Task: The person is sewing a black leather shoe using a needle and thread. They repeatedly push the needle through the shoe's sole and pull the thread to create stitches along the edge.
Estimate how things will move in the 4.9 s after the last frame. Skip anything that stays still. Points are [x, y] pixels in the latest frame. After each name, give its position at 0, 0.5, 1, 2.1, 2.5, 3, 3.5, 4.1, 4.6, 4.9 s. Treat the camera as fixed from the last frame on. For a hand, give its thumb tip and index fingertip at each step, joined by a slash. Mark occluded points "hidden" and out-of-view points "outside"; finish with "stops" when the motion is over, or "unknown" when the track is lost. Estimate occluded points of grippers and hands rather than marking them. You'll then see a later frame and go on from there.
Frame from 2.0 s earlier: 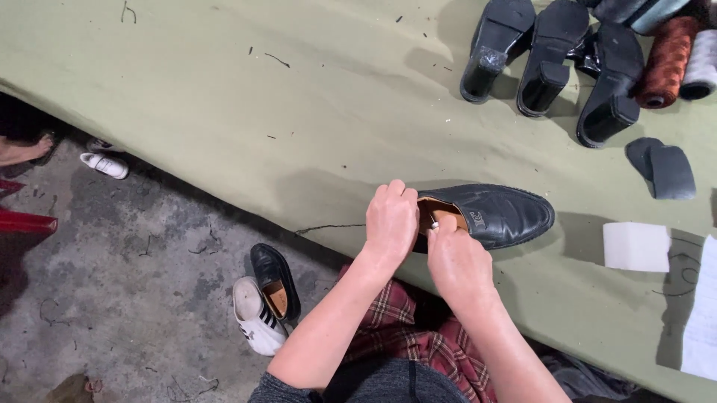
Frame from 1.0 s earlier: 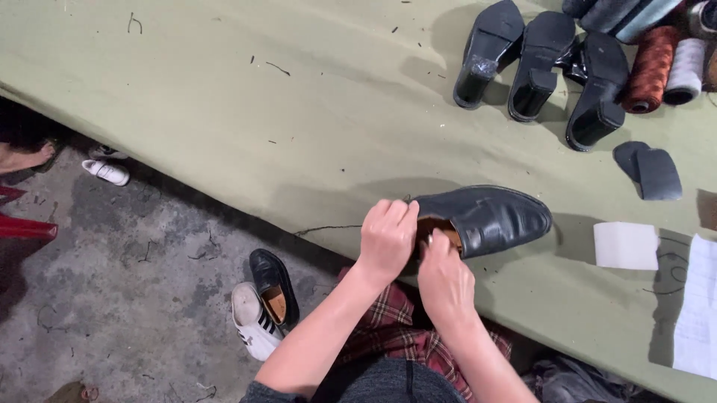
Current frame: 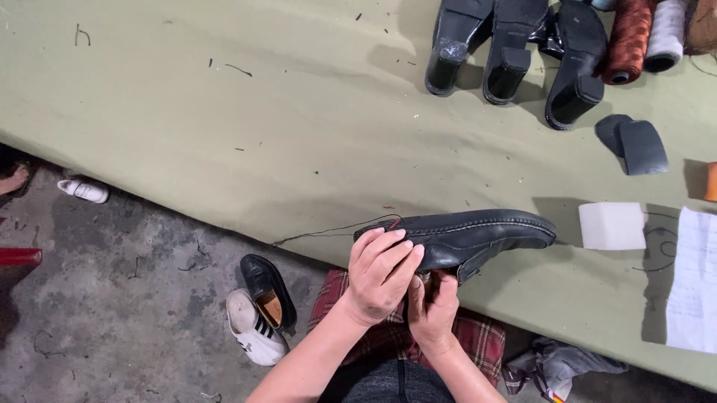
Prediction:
black leather loafer: [457, 240] [470, 246] [456, 240] [450, 215] [487, 177] [493, 175] [492, 178] [494, 180] [493, 167] [491, 167]
wooden-handled sewing awl: [426, 279] [429, 284] [426, 283] [419, 236] [454, 198] [463, 187] [459, 195] [458, 197] [467, 184] [461, 183]
left hand: [407, 262]/[421, 251] [407, 258]/[417, 252] [410, 271]/[423, 260] [382, 204]/[393, 196] [417, 166]/[429, 157] [428, 153]/[445, 145] [422, 162]/[424, 173] [422, 165]/[435, 158] [424, 149]/[437, 142] [419, 153]/[435, 145]
right hand: [417, 282]/[435, 266] [419, 283]/[434, 260] [423, 289]/[432, 274] [417, 249]/[425, 228] [453, 213]/[461, 191] [460, 199]/[470, 180] [462, 196]/[459, 192] [458, 209]/[464, 193] [467, 195]/[471, 180] [460, 196]/[466, 177]

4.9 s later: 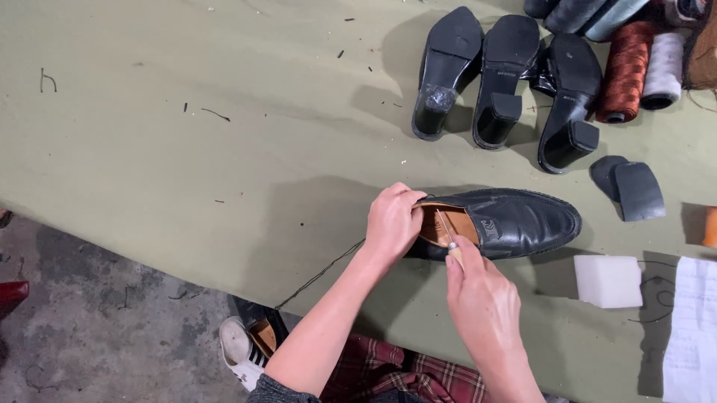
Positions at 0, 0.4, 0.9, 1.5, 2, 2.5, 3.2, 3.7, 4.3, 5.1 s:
left hand: [409, 207]/[425, 197] [412, 209]/[427, 199] [409, 211]/[425, 212] [409, 211]/[427, 203] [409, 207]/[426, 196] stops

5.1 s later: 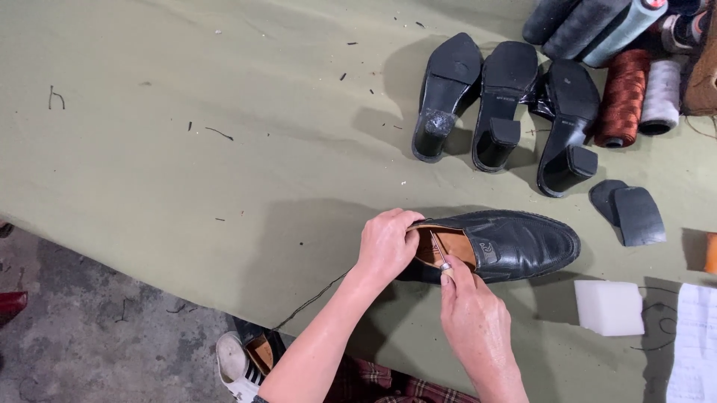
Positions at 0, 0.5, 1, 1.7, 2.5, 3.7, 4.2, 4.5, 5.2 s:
black leather loafer: [484, 246] [483, 246] [483, 246] [482, 247] [483, 246] [484, 247] [486, 246] [493, 263] [504, 284]
wooden-handled sewing awl: [446, 266] [445, 267] [444, 266] [443, 263] [442, 265] [437, 261] [436, 248] [454, 290] [454, 316]
left hand: [403, 231]/[420, 220] [404, 231]/[420, 221] [402, 228]/[421, 221] [404, 227]/[421, 220] [409, 229]/[421, 218] [410, 228]/[422, 222] [410, 234]/[418, 230] [436, 247]/[441, 251] [447, 280]/[458, 284]
right hand: [447, 281]/[450, 258] [447, 280]/[449, 259] [446, 280]/[449, 260] [442, 278]/[450, 257] [443, 278]/[449, 257] [437, 274]/[445, 255] [452, 282]/[450, 259] [449, 300]/[462, 279] [448, 321]/[459, 303]

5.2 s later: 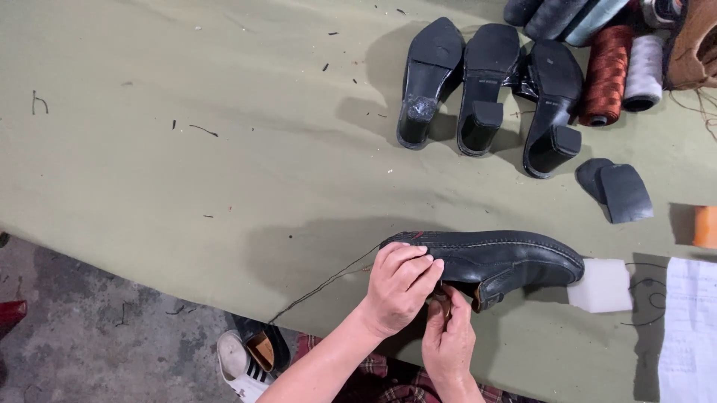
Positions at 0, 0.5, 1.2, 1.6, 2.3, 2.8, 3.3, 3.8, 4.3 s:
black leather loafer: [485, 263] [487, 245] [477, 227] stops
wooden-handled sewing awl: [444, 300] [450, 276] [442, 254] [445, 251] [448, 250] [445, 248] [439, 246] [437, 241] [434, 238]
left hand: [430, 262]/[441, 265] [417, 227]/[435, 224] [410, 213]/[422, 204] [408, 211]/[419, 200] stops
right hand: [437, 306]/[448, 288] [445, 288]/[455, 265] [441, 268]/[447, 247] [445, 262]/[446, 248] [448, 260]/[451, 246] [446, 261]/[451, 241] [443, 258]/[445, 235] stops

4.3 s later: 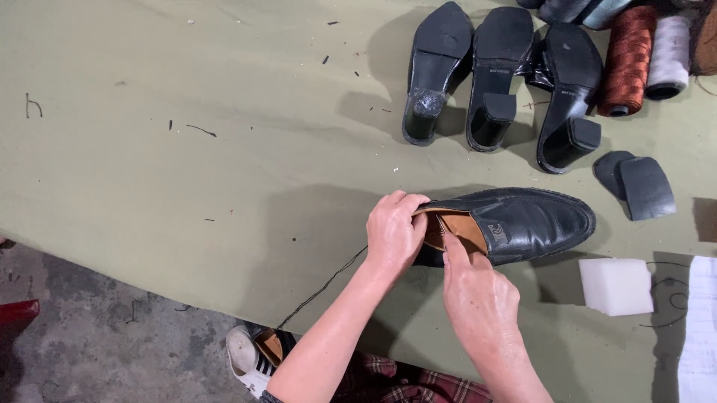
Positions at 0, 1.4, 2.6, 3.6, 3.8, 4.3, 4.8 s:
black leather loafer: [493, 227] [496, 231] [511, 251] [506, 263] stops
wooden-handled sewing awl: [444, 241] [447, 248] [472, 298] [513, 303] [514, 308] [508, 311] [509, 298]
long black sewing thread: [324, 287] [324, 287] [324, 287] [324, 287] [324, 287] [334, 288] [337, 295]
left hand: [413, 216]/[425, 202] [431, 209]/[435, 220] [452, 248]/[455, 250] [460, 288]/[449, 270] [463, 286]/[447, 262] [457, 279]/[449, 270] [449, 271]/[454, 268]
right hand: [449, 259]/[452, 236] [451, 258]/[455, 237] [467, 312]/[474, 290] [516, 319]/[510, 296] [519, 325]/[513, 298] [513, 326]/[503, 302] [517, 313]/[499, 289]

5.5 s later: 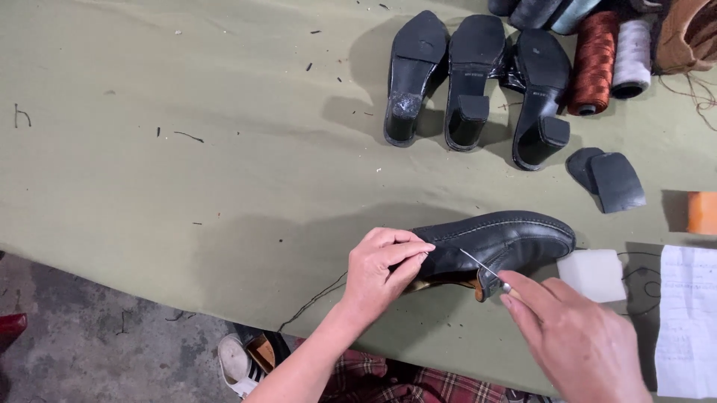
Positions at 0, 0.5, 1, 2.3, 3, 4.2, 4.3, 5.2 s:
black leather loafer: [479, 246] [480, 250] [480, 249] [477, 251] [477, 247] [477, 250] [477, 251] [481, 262]
wooden-handled sewing awl: [505, 287] [526, 307] [507, 298] [488, 296] [487, 316] [477, 291] [484, 292] [510, 325]
left hand: [421, 251]/[432, 249] [426, 256]/[436, 257] [425, 256]/[437, 258] [423, 254]/[433, 255] [422, 257]/[435, 255] [426, 263]/[434, 261] [426, 263]/[434, 262] [440, 281]/[444, 287]
right hand: [511, 300]/[507, 273] [530, 323]/[524, 289] [512, 312]/[513, 286] [490, 314]/[486, 285] [503, 330]/[487, 312] [469, 310]/[486, 285] [473, 311]/[497, 289] [507, 338]/[533, 331]

